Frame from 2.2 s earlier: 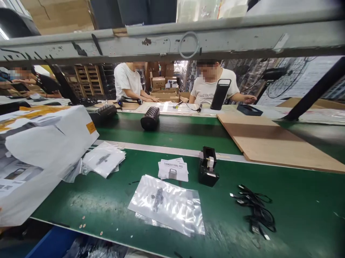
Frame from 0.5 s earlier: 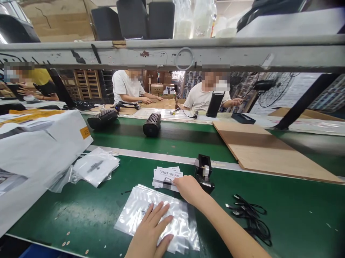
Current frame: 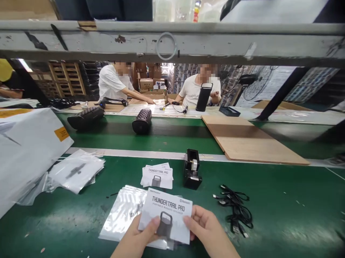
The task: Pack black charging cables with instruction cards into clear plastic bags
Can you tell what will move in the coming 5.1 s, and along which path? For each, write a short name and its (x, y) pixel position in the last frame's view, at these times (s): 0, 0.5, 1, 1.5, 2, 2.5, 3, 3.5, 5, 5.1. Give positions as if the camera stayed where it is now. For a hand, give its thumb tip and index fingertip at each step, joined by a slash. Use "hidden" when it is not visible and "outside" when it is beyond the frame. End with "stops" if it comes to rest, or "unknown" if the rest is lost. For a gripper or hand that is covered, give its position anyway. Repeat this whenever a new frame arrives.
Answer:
Thunder Trail Pro instruction card: (165, 216) (202, 223) (193, 224) (192, 226) (195, 226) (198, 227) (195, 234) (203, 228) (201, 226) (199, 226)
clear plastic bag: (135, 216) (148, 215) (148, 215) (146, 214) (147, 215) (148, 215) (153, 220) (156, 220) (159, 213) (159, 213)
left hand: (155, 210)/(155, 205) (162, 215)/(162, 224) (163, 218)/(165, 222) (163, 219)/(165, 226) (166, 222)/(168, 229) (167, 221)/(169, 227) (167, 219)/(168, 227) (171, 220)/(170, 227) (167, 211)/(164, 224) (167, 211)/(165, 224)
right hand: (185, 215)/(182, 215) (216, 224)/(216, 233) (206, 228)/(207, 239) (204, 232)/(206, 241) (210, 232)/(212, 245) (213, 232)/(214, 242) (210, 238)/(212, 251) (220, 235)/(216, 240) (216, 235)/(217, 251) (214, 234)/(215, 251)

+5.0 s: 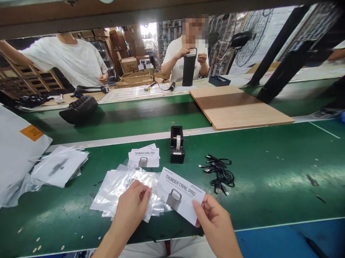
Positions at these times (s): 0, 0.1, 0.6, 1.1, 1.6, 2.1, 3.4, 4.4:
Thunder Trail Pro instruction card: (180, 195) (178, 195) (173, 213) (170, 208) (158, 199) (131, 191) (129, 195) (133, 207)
clear plastic bag: (132, 193) (132, 193) (132, 195) (131, 196) (132, 196) (128, 193) (126, 196) (132, 202)
black charging cable: (216, 163) (216, 163) (216, 163) (216, 163) (216, 163) (212, 161) (134, 191) (135, 212)
left hand: (150, 188)/(149, 199) (150, 188)/(150, 199) (152, 191)/(151, 193) (156, 200)/(153, 198) (153, 197)/(153, 202) (154, 192)/(151, 197) (136, 187)/(140, 189) (121, 184)/(124, 194)
right hand: (193, 200)/(196, 212) (192, 199)/(195, 212) (184, 212)/(183, 215) (185, 206)/(189, 221) (172, 197)/(176, 202) (209, 159)/(208, 153) (143, 182)/(143, 195) (134, 225)/(138, 215)

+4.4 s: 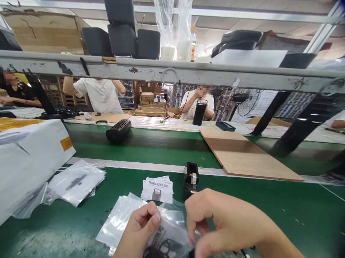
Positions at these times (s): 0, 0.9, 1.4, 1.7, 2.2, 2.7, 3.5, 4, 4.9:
Thunder Trail Pro instruction card: (168, 240) (171, 242) (165, 235) (167, 229) (170, 231) (168, 234) (166, 225) (170, 232) hidden
clear plastic bag: (167, 234) (170, 237) (165, 232) (167, 229) (170, 231) (168, 229) (167, 225) (170, 230) hidden
black charging cable: (161, 250) (159, 240) (158, 236) (165, 232) (165, 236) (164, 232) (165, 226) (169, 236) hidden
left hand: (159, 212)/(156, 224) (174, 227)/(167, 232) (156, 205)/(156, 214) (156, 205)/(155, 198) (156, 209)/(160, 207) (164, 211)/(160, 225) (164, 208)/(158, 222) (168, 216)/(167, 227) unknown
right hand: (192, 249)/(187, 244) outside (183, 233)/(180, 197) (180, 207)/(178, 213) (186, 216)/(175, 215) (200, 189)/(199, 185) (186, 222)/(183, 215) (173, 212)/(181, 211) outside/(146, 234)

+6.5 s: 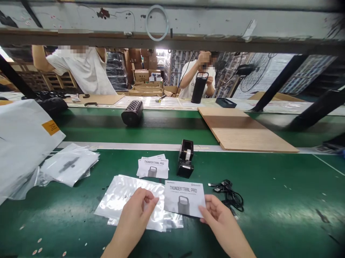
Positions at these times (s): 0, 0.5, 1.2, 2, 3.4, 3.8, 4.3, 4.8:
Thunder Trail Pro instruction card: (184, 199) (196, 212) (190, 203) (184, 230) (143, 197) stops
black charging cable: (221, 186) (221, 186) (221, 186) (221, 186) (221, 186) (208, 186) (189, 186) (172, 195)
left hand: (158, 198)/(155, 202) (158, 203)/(158, 214) (159, 202)/(159, 213) (163, 212)/(162, 209) (164, 196)/(161, 204) (164, 197)/(161, 205) (162, 195)/(159, 203) (157, 193)/(154, 200)
right hand: (196, 204)/(197, 206) (209, 217)/(219, 230) (200, 215)/(203, 226) (191, 239)/(195, 251) (188, 159)/(186, 165) (215, 182)/(207, 175) (198, 184)/(196, 181) (179, 194)/(179, 193)

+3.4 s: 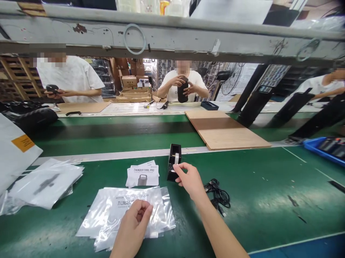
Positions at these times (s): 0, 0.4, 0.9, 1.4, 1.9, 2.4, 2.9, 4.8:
Thunder Trail Pro instruction card: (131, 209) (131, 209) (131, 208) (132, 209) (131, 213) (117, 227) (139, 247) (140, 216)
clear plastic bag: (127, 214) (126, 215) (126, 214) (127, 214) (125, 219) (117, 223) (141, 241) (140, 215)
black charging cable: (211, 186) (199, 188) (179, 191) (162, 203) (159, 203) (121, 225) (129, 254) (139, 218)
left hand: (154, 204)/(152, 214) (154, 206)/(152, 215) (152, 204)/(150, 213) (146, 202)/(144, 210) (148, 209)/(147, 216) (114, 204)/(116, 197) (129, 212)/(136, 213) (133, 195)/(135, 192)
right hand: (176, 164)/(175, 170) (203, 184)/(195, 178) (186, 187)/(185, 185) (169, 201)/(169, 199) (163, 204)/(164, 200) (120, 223)/(134, 212) (145, 232)/(152, 221) (179, 176)/(182, 183)

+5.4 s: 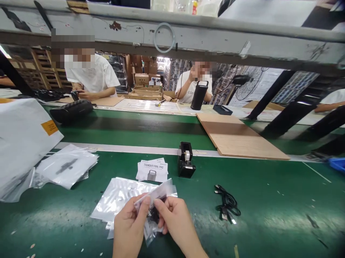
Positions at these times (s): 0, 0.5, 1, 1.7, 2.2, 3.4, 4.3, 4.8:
Thunder Trail Pro instruction card: (153, 172) (153, 172) (152, 172) (159, 184) (195, 203) (187, 209) (170, 224) (139, 202)
clear plastic bag: hidden (139, 209) (139, 209) (139, 209) (139, 209) (137, 203) (142, 205) (140, 205)
right hand: (155, 198)/(162, 215) (161, 182)/(155, 174) (163, 184)/(157, 183) (173, 191)/(178, 172) (206, 207)/(201, 200) (196, 213)/(191, 206) (185, 226)/(184, 235) (209, 194)/(207, 192)

